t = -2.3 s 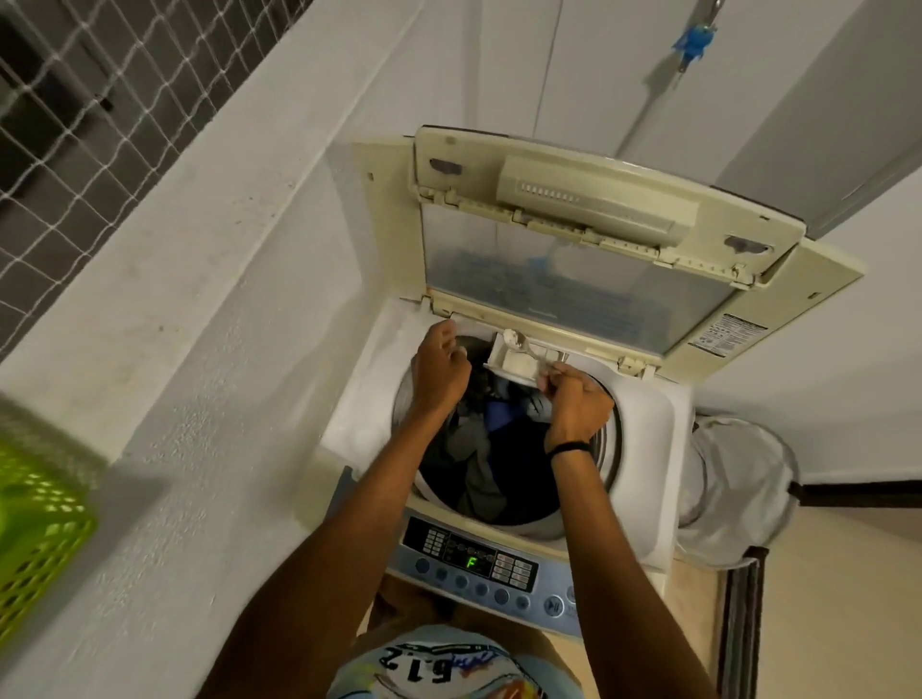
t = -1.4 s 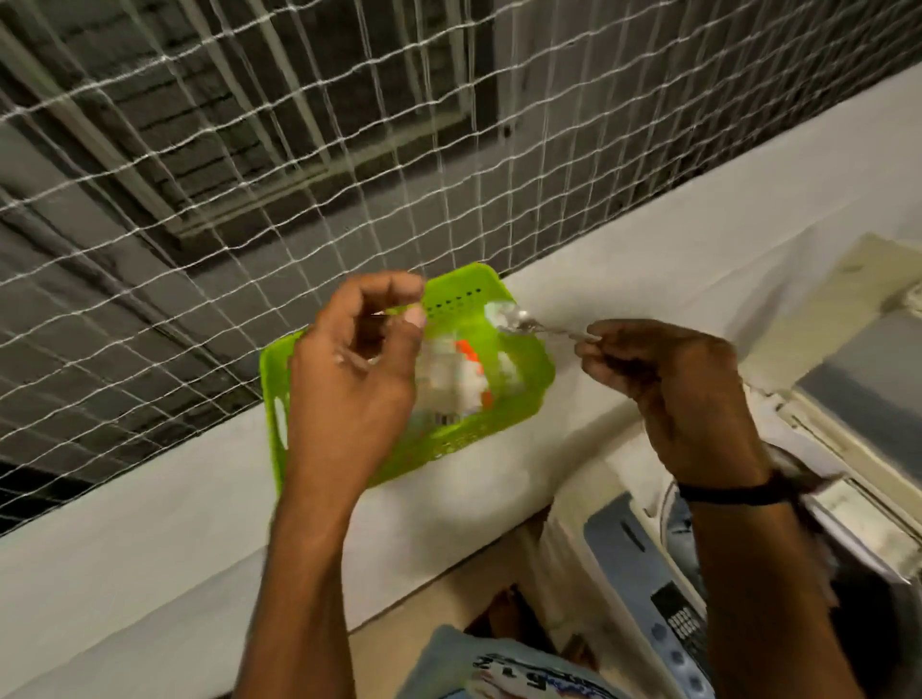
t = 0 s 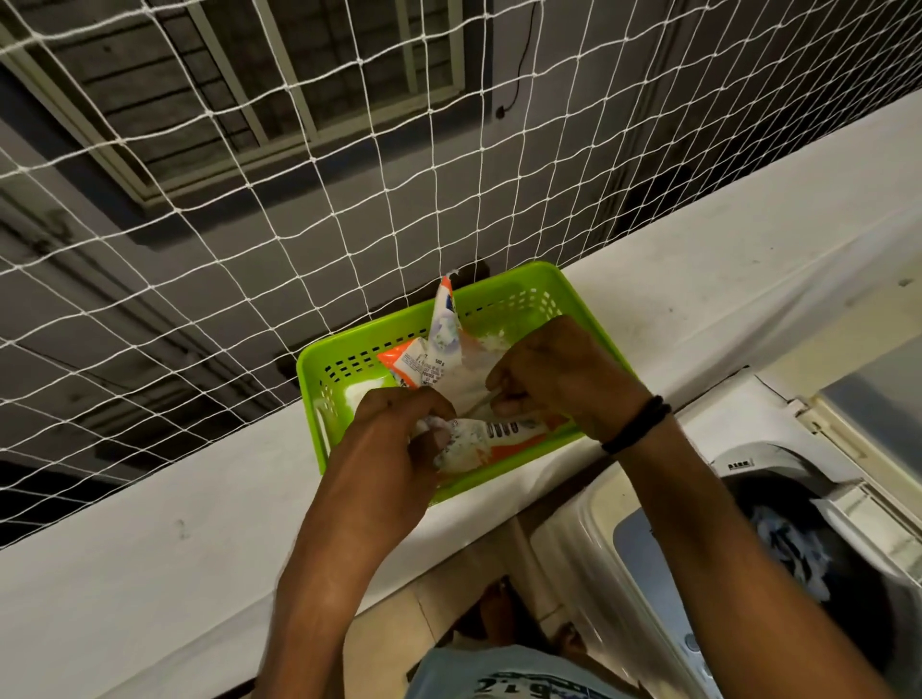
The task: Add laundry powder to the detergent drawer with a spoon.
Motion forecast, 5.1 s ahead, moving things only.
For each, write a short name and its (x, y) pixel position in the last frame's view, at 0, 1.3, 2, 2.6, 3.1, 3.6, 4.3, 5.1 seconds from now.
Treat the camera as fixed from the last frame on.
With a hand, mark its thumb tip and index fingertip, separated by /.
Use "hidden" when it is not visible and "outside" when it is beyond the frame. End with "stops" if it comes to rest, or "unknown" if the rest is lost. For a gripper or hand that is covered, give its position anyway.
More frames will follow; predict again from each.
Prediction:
metal spoon: (484, 402) (651, 375) outside outside outside (827, 414) (517, 382) (485, 406)
white and orange laundry powder bag: (458, 386) (432, 361) (432, 361) (432, 361) (432, 361) (432, 361) (453, 369) (451, 363)
left hand: (435, 435)/(459, 416) (554, 372)/(560, 359) (878, 492)/(887, 479) (862, 477)/(836, 501) (891, 438)/(880, 448) (777, 359)/(788, 344) (419, 362)/(400, 344) (402, 379)/(404, 374)
right hand: (509, 379)/(508, 393) (746, 378)/(717, 372) outside outside outside (885, 454)/(865, 438) (553, 376)/(542, 367) (523, 390)/(497, 396)

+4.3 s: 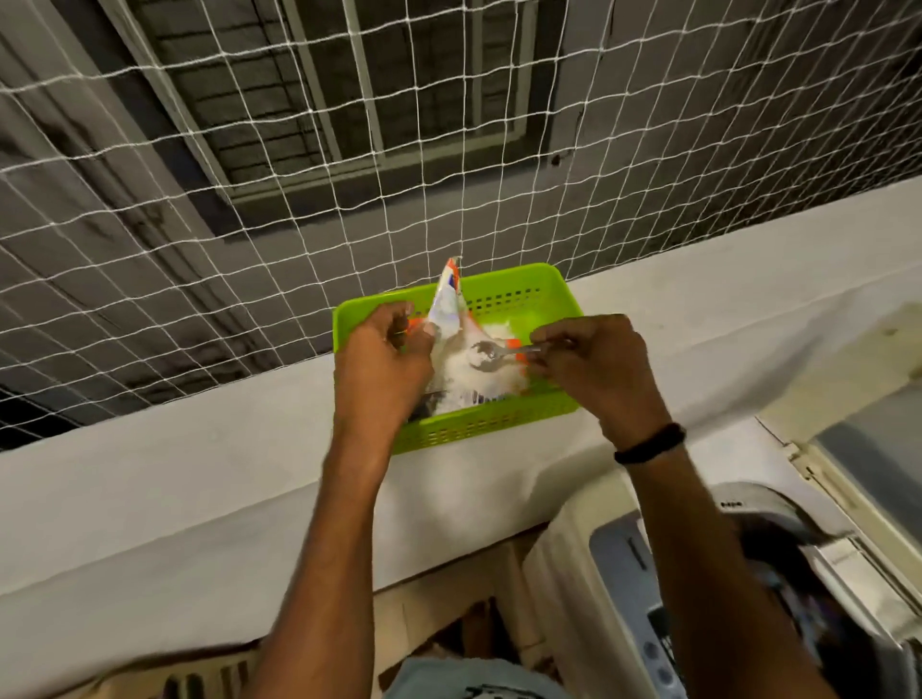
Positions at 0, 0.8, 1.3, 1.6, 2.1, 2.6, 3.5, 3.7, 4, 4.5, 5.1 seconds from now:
metal spoon: (507, 353) (479, 372) (497, 342) (509, 334) (575, 338) (819, 467) outside outside (894, 529) (676, 370) (508, 334)
left hand: (429, 322)/(417, 309) (414, 335)/(416, 333) (422, 340)/(419, 333) (429, 339)/(423, 326) (474, 306)/(460, 274) (734, 395)/(740, 377) (817, 571)/(824, 542) (825, 545)/(826, 520) (826, 481)/(836, 459) (603, 324)/(617, 305) (438, 397)/(458, 373)
right hand: (537, 352)/(530, 344) (513, 364)/(490, 366) (560, 327)/(540, 334) (582, 332)/(559, 327) (659, 354)/(633, 342) (892, 524)/(879, 498) outside outside outside (743, 401)/(730, 384) (541, 321)/(523, 324)

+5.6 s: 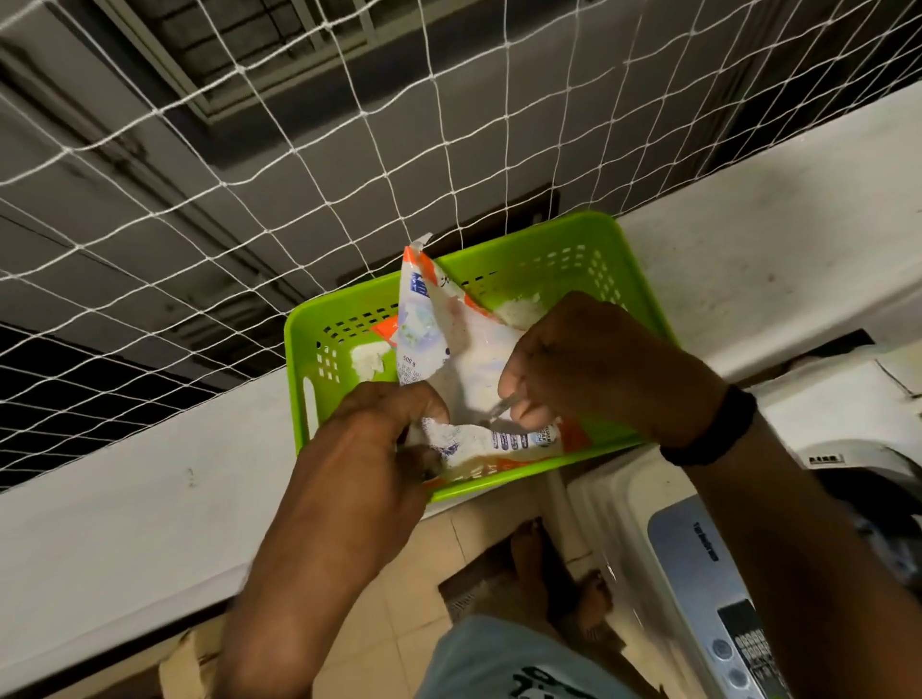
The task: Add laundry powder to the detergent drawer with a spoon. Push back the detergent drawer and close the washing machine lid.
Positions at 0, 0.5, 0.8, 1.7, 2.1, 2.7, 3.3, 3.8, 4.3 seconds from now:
metal spoon: (498, 409) (517, 365) (560, 348) outside outside (914, 397) (499, 367) (532, 378) (532, 378)
white and orange laundry powder bag: (461, 372) (468, 376) (490, 372) stops
left hand: (420, 460)/(449, 428) (412, 463)/(450, 392) (424, 435)/(444, 385) outside outside (886, 471)/(921, 444) (418, 383)/(416, 354) (485, 406)/(470, 369) outside
right hand: (522, 374)/(514, 384) (592, 333)/(576, 350) (693, 345)/(665, 347) outside outside outside (549, 381)/(537, 371) (639, 378)/(609, 373) outside

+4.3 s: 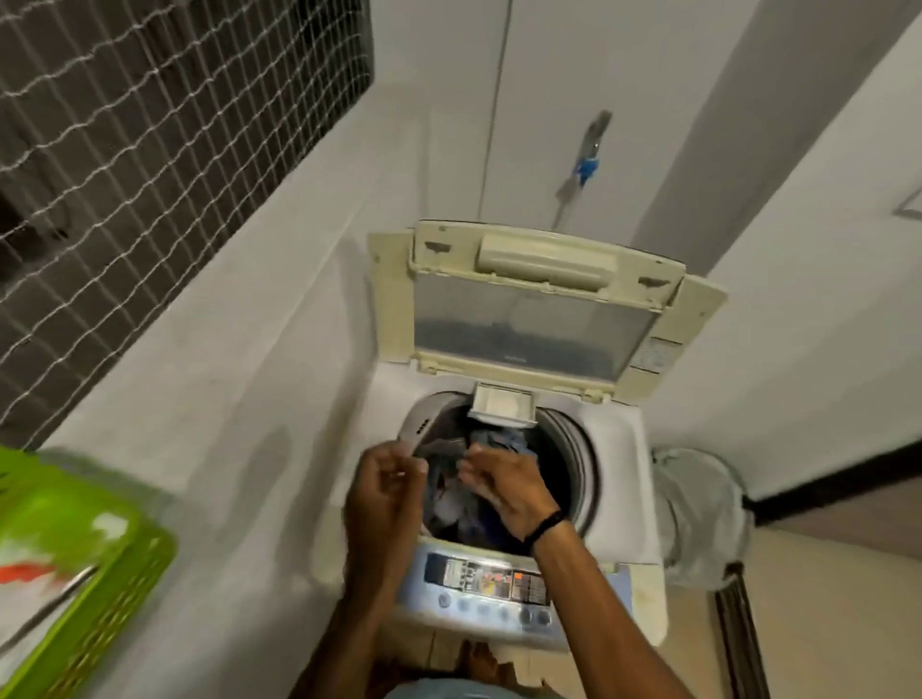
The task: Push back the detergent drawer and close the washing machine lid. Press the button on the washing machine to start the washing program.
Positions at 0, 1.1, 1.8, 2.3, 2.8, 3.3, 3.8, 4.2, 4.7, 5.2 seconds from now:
white detergent drawer: (503, 406) (503, 399) (503, 398) (505, 397) (506, 396) (532, 352) hidden hidden hidden hidden
washing machine lid: (530, 310) (530, 310) (530, 310) (530, 310) (530, 310) (537, 296) (529, 354) (504, 445) stops
left hand: (426, 460)/(415, 450) (491, 397)/(488, 396) (491, 393)/(486, 396) (495, 398)/(483, 398) (499, 394)/(486, 406) (517, 201)/(510, 203) (524, 313)/(483, 341) (468, 526)/(451, 533) (458, 639)/(419, 530) (473, 634)/(421, 534)
right hand: (475, 455)/(468, 455) (517, 404)/(519, 415) (520, 398)/(521, 408) (521, 395)/(533, 404) (516, 398)/(522, 413) (571, 233)/(564, 248) (557, 323)/(577, 364) (512, 528)/(519, 558) (540, 680)/(562, 613) outside/(561, 629)

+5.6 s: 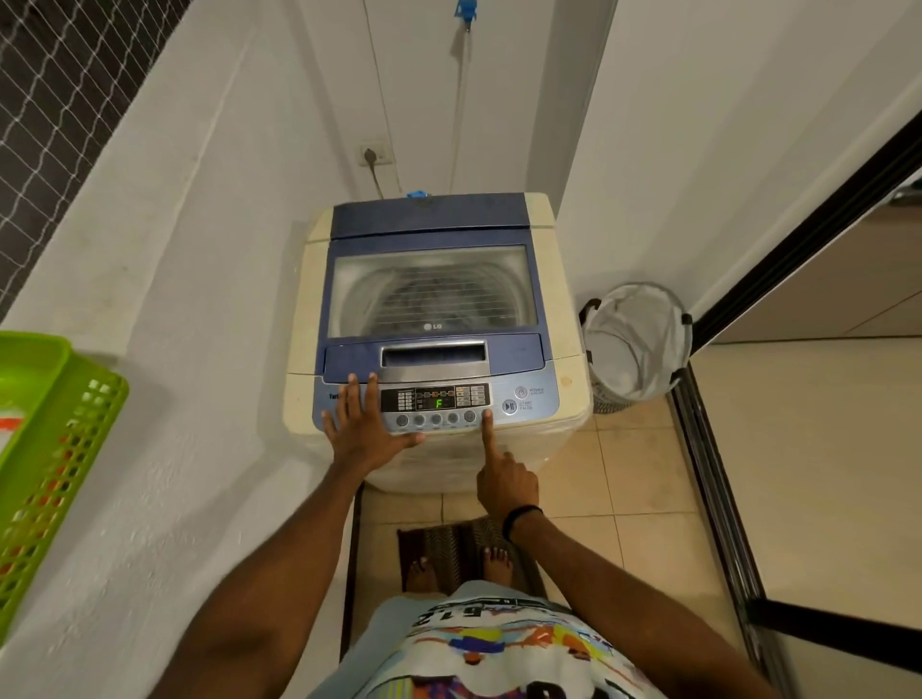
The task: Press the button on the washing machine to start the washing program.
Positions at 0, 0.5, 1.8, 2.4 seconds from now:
right hand: (493, 474)/(495, 414) (489, 463)/(493, 408) (510, 435)/(513, 396) (494, 423)/(502, 412)

